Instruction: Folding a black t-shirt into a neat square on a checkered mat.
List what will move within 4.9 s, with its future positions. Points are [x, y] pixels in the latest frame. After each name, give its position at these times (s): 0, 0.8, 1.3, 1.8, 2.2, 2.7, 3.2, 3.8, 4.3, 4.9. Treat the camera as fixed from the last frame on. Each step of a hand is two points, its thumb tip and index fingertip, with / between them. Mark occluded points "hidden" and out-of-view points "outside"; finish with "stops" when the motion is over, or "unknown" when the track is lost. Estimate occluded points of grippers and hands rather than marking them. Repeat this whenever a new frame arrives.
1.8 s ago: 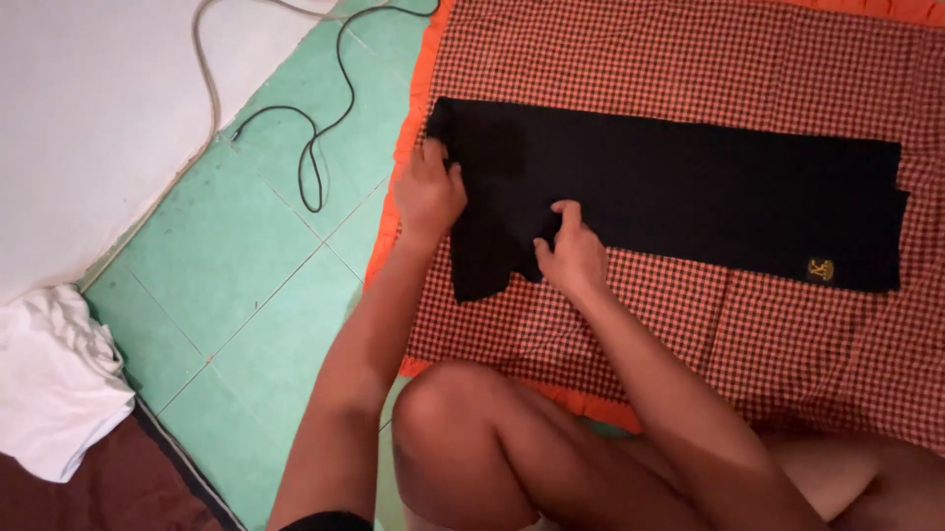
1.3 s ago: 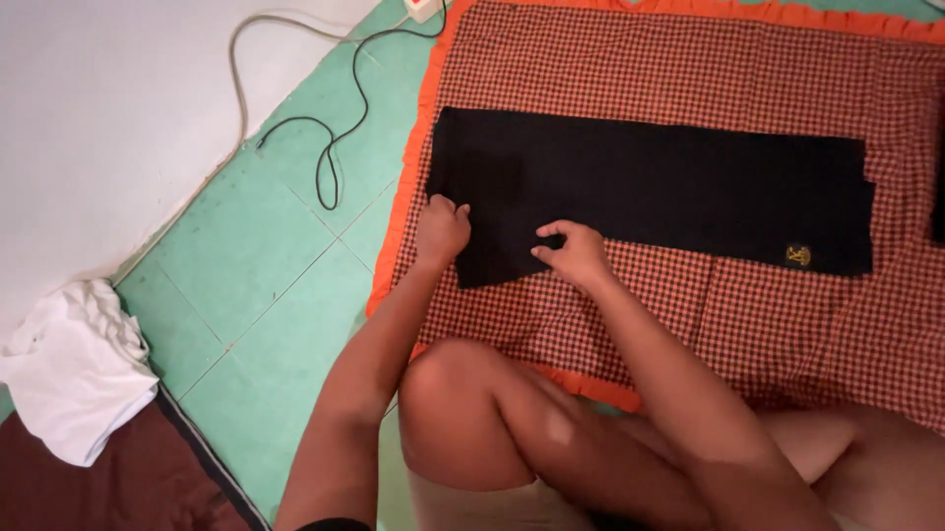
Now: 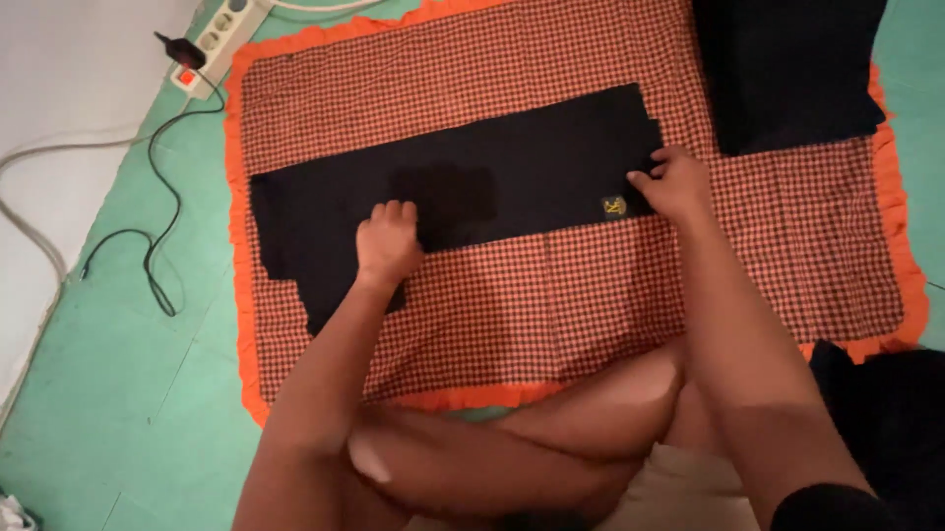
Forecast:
left hand: [408, 245]/[407, 219] [385, 229]/[388, 224] [472, 231]/[474, 201] [616, 215]/[614, 165] [602, 209]/[601, 187] [581, 197]/[588, 188] [581, 196]/[586, 194] [585, 204]/[581, 202] [534, 173]/[505, 129] [495, 180]/[463, 135]
right hand: [637, 175]/[656, 158] [655, 161]/[643, 144] [631, 168]/[666, 153] [625, 168]/[655, 139] [632, 168]/[670, 142] [636, 167]/[669, 162] [632, 177]/[664, 160] [652, 176]/[660, 161] [552, 162]/[555, 109] [611, 135]/[649, 119]

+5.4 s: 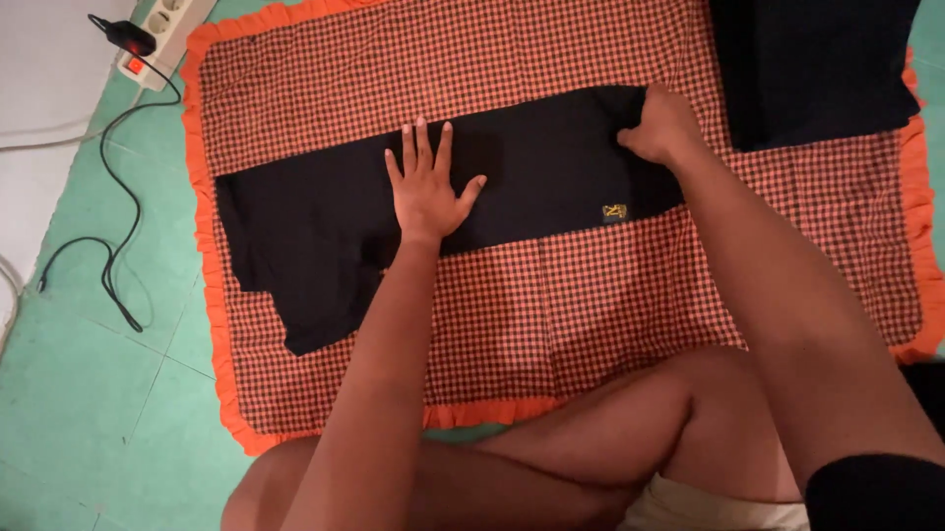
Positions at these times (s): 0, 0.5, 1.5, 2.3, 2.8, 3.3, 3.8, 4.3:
black t-shirt: [446, 187] [430, 194] [397, 202] [405, 197] [402, 196] [394, 202] [409, 198] [392, 202]
left hand: [484, 177]/[446, 126] [541, 210]/[543, 164] [525, 164]/[495, 177] [535, 199]/[488, 168] [517, 195]/[491, 188] [491, 225]/[471, 207] [296, 303]/[287, 310] [285, 328]/[285, 331]
right hand: [621, 136]/[649, 111] [619, 122]/[611, 113] [556, 230]/[556, 193] [514, 128]/[504, 110] [507, 103]/[521, 99] [497, 201]/[490, 139] [373, 302]/[369, 268] [385, 283]/[385, 273]

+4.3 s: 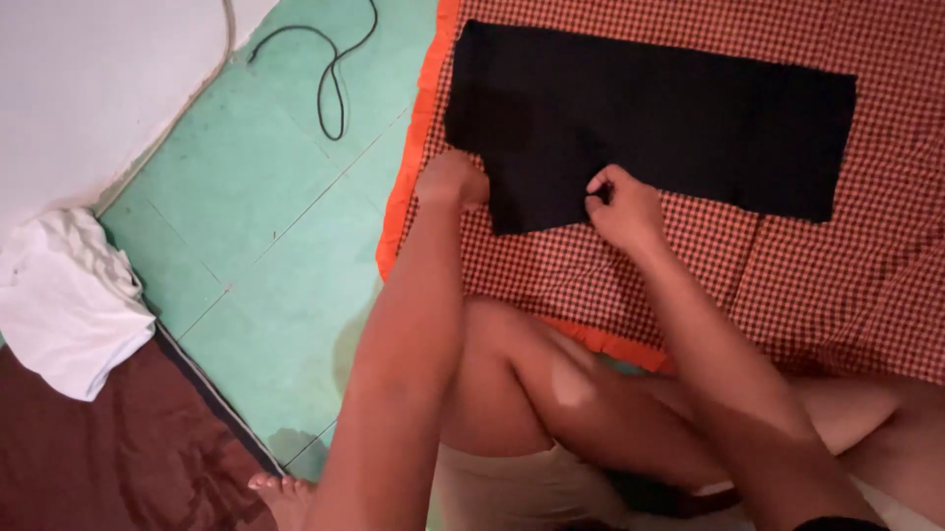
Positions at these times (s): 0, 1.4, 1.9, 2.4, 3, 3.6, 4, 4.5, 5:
left hand: [475, 201]/[469, 205] [480, 129]/[472, 138] [532, 90]/[524, 78] [501, 83]/[500, 65] [498, 102]/[500, 57] [495, 110]/[485, 67] [489, 115]/[490, 69] [530, 98]/[528, 56] [561, 110]/[552, 66]
right hand: [590, 199]/[592, 190] [510, 179]/[501, 170] [537, 106]/[550, 71] [594, 89]/[593, 71] [585, 107]/[582, 66] [587, 87]/[596, 57] [587, 117]/[585, 88] [550, 132]/[571, 76] [781, 104]/[815, 87]

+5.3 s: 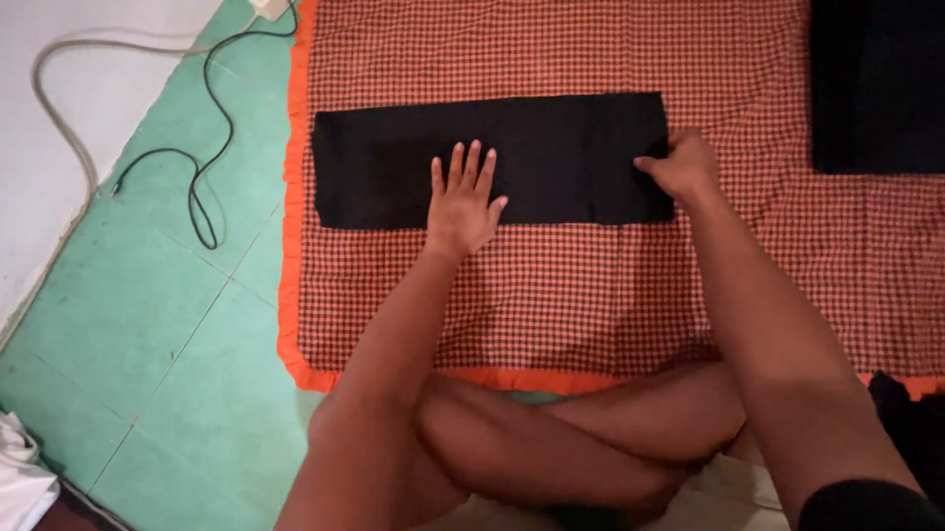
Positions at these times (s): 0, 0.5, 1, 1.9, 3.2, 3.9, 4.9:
black t-shirt: [495, 159] [506, 155] [507, 158] [496, 161] [406, 168] [398, 172] [404, 177]
left hand: [503, 197]/[491, 149] [505, 204]/[497, 156] [507, 206]/[491, 156] [627, 149]/[607, 83] [342, 181]/[336, 115] [336, 159]/[327, 137] [329, 195]/[314, 198]
right hand: [638, 159]/[663, 143] [633, 179]/[635, 126] [654, 182]/[657, 117] [600, 177]/[611, 70] [479, 155]/[474, 103] [439, 178]/[427, 133] [334, 114]/[346, 109]

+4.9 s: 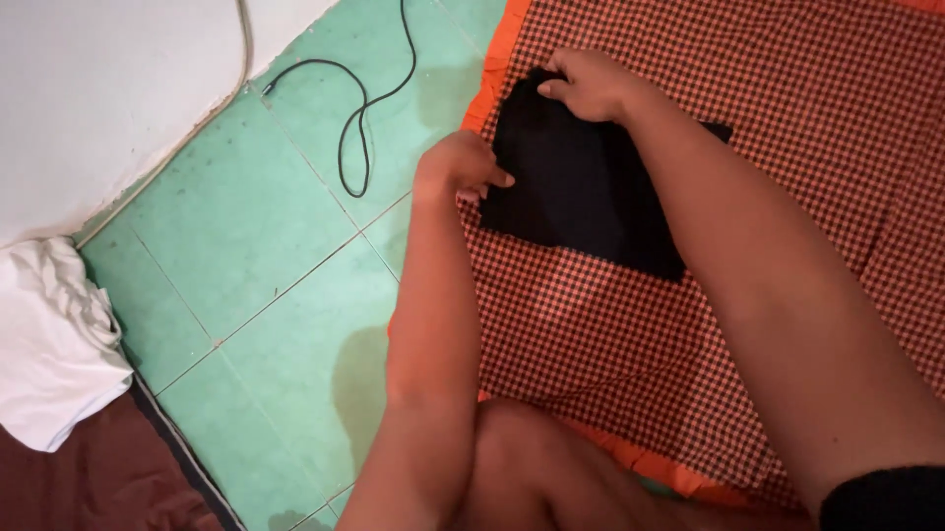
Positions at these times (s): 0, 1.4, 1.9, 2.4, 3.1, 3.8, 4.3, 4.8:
left hand: [511, 181]/[491, 177] [519, 96]/[510, 94] [571, 120]/[547, 75] [592, 129]/[583, 91] [586, 173]/[574, 112] [563, 200]/[536, 123] [577, 252]/[580, 189] [582, 256]/[580, 190]
right hand: [541, 85]/[556, 83] [679, 153]/[704, 115] [606, 269]/[655, 169] [616, 261]/[659, 156] [656, 285]/[719, 163] [630, 279]/[680, 194] [651, 261]/[680, 225] [676, 254]/[663, 220]

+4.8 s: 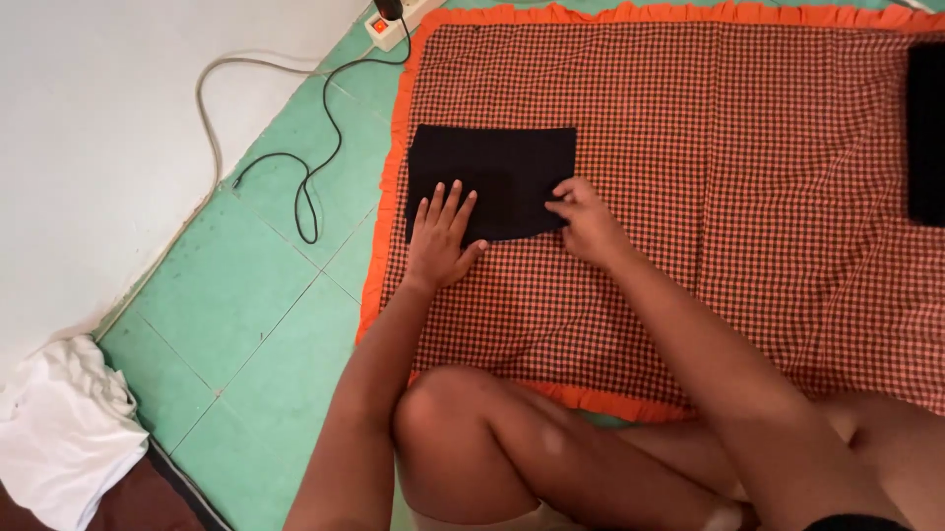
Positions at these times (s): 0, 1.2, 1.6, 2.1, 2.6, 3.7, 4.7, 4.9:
black t-shirt: [493, 183] [565, 175] [746, 283] [689, 272] [712, 270] stops
left hand: [489, 243]/[474, 194] [485, 176]/[492, 162] [679, 262]/[648, 273] [636, 208]/[615, 199] [732, 291]/[731, 249] [715, 316]/[704, 260] [719, 286]/[715, 237] [721, 270]/[711, 221]
right hand: [565, 226]/[546, 203] [655, 166]/[656, 160] [884, 244]/[880, 246] [784, 258]/[792, 216] [748, 286]/[773, 229] [728, 301]/[761, 236] [717, 282]/[733, 229] [722, 268]/[739, 217]

